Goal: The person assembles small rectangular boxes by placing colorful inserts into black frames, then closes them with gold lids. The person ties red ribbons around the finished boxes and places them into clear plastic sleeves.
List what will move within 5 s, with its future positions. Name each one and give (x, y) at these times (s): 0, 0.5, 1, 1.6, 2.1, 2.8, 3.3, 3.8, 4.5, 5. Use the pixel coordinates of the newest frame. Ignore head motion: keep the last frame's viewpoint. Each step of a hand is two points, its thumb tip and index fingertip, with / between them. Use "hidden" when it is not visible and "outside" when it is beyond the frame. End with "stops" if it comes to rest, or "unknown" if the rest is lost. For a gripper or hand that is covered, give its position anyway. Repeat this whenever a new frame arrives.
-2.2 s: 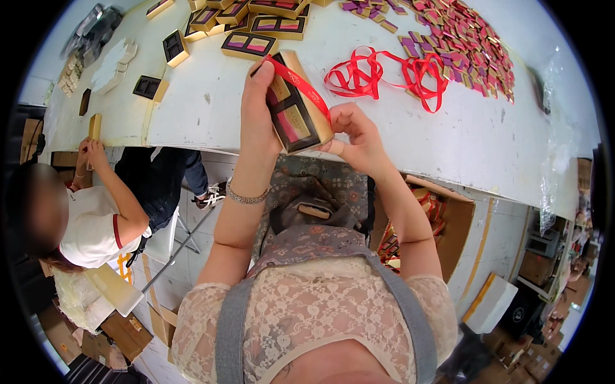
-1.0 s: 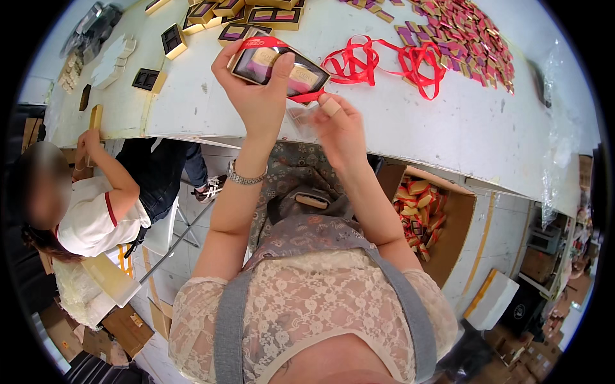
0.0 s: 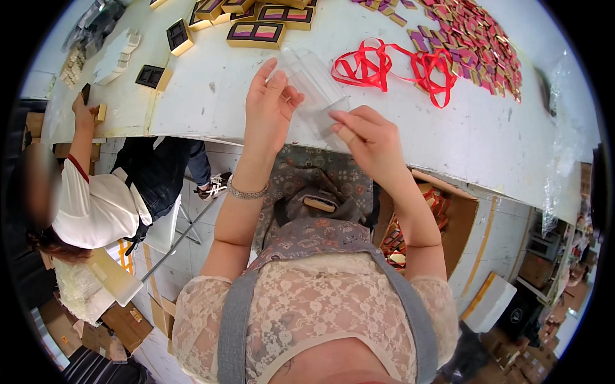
clear plastic sleeve: (312, 94) (324, 105) (326, 153) (287, 130) (177, 112) (215, 80) (251, 88) (277, 136) (330, 129) (323, 155)
gold box with colorful inserts: (256, 35) (256, 35) (256, 35) (256, 35) (238, 43) (271, 108) (261, 112) (258, 136) (332, 133) (327, 157)
left hand: (277, 75)/(278, 63) (319, 108)/(296, 74) (324, 139)/(310, 117) (287, 136)/(268, 105) (139, 115)/(155, 94) (163, 91)/(194, 51) (187, 95)/(221, 58) (205, 119)/(245, 75) (331, 131)/(306, 84) (329, 142)/(319, 119)
right hand: (337, 128)/(336, 114) (329, 110)/(342, 82) (334, 116)/(332, 112) (291, 121)/(287, 114) (270, 56)/(260, 32) (291, 140)/(314, 95) (288, 170)/(327, 93) (308, 175)/(316, 135) (332, 128)/(352, 88) (341, 113)/(338, 110)

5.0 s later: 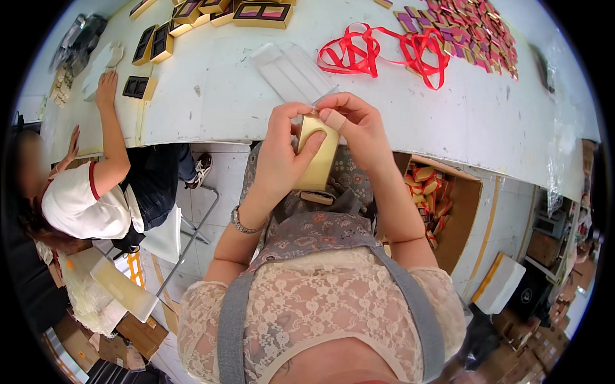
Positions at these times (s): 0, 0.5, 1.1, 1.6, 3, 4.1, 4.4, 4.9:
clear plastic sleeve: (315, 149) (315, 160) (321, 134) (300, 115) (273, 82) (275, 53) (280, 64) (322, 116)
gold box with colorful inserts: (315, 154) (315, 163) (322, 135) (301, 113) (272, 83) (275, 53) (280, 65) (323, 117)
red ribbon loop: hidden hidden hidden (412, 48) (295, 72) (299, 98) (306, 93) (328, 82)
left hand: (321, 135)/(308, 112) (321, 147)/(300, 117) (322, 121)/(297, 84) (291, 100)/(291, 73) (275, 59)/(265, 21) (274, 23)/(245, 22) (295, 42)/(240, 35) (332, 101)/(318, 75)
right hand: (329, 104)/(327, 101) (318, 124)/(316, 117) (329, 170)/(318, 161) (398, 32)/(399, 32) (324, 130)/(316, 105) (309, 97)/(288, 97) (323, 94)/(315, 96) (338, 125)/(342, 90)

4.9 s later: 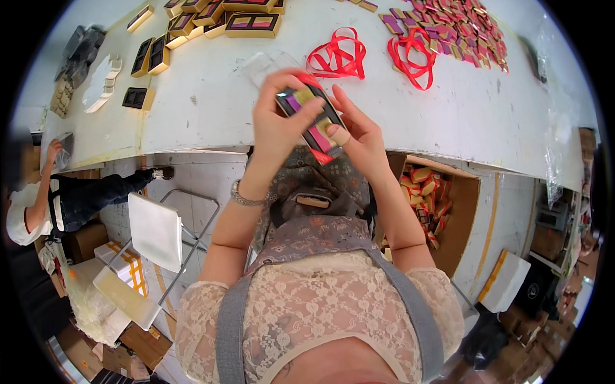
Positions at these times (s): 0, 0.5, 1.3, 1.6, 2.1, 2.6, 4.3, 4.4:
clear plastic sleeve: (311, 120) (402, 178) hidden hidden hidden hidden hidden hidden
gold box with colorful inserts: (311, 120) (402, 178) hidden hidden hidden hidden hidden hidden
red ribbon loop: (315, 86) (398, 168) hidden hidden hidden hidden hidden hidden
clear plastic sleeve: (269, 75) (269, 75) (278, 107) (274, 127) (286, 117) (291, 142) (207, 88) (217, 96)
gold box with colorful inserts: outside outside outside outside outside hidden (258, 99) (251, 113)
left hand: (320, 104)/(305, 80) (329, 135)/(307, 93) (242, 89)/(250, 71) (264, 99)/(264, 81) (279, 122)/(272, 99) (294, 128)/(280, 110) (160, 102)/(182, 75) (173, 104)/(199, 76)
right hand: (327, 128)/(330, 94) (411, 169)/(400, 158) (276, 111)/(267, 93) (292, 141)/(275, 101) (290, 129)/(294, 94) (294, 114)/(294, 108) (282, 135)/(307, 87) (290, 158)/(322, 78)

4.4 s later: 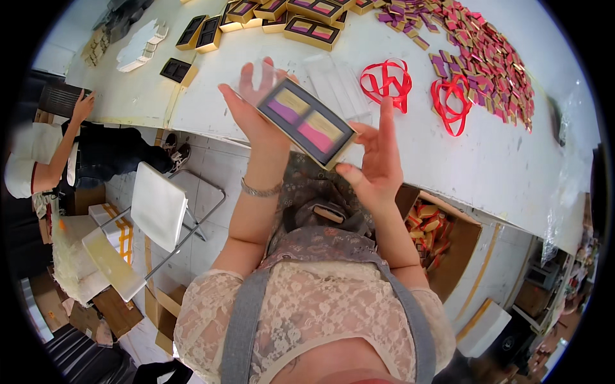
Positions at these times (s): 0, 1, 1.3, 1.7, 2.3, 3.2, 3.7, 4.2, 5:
clear plastic sleeve: (269, 94) (348, 179) (344, 179) (361, 178) (355, 166) (334, 117) (335, 123) (293, 104) (297, 89)
gold box with colorful inserts: (307, 123) (358, 184) (356, 184) (394, 179) (379, 163) (338, 117) (328, 125) (283, 110) (296, 92)
red ribbon loop: hidden hidden hidden hidden hidden (346, 113) (347, 102) (310, 77) (319, 125)
left hand: (222, 89)/(256, 69) (354, 168)/(349, 142) (349, 170)/(345, 136) (368, 179)/(367, 162) (366, 154)/(364, 132) (314, 58)/(326, 69) (337, 76)/(340, 70) (280, 64)/(279, 63) (294, 69)/(261, 59)
right hand: (331, 174)/(376, 107) (372, 130)/(372, 125) (360, 146)/(354, 138) (375, 183)/(378, 168) (445, 134)/(456, 128) (357, 164)/(366, 149) (366, 135)/(364, 124) (333, 141)/(333, 111) (334, 134)/(321, 132)

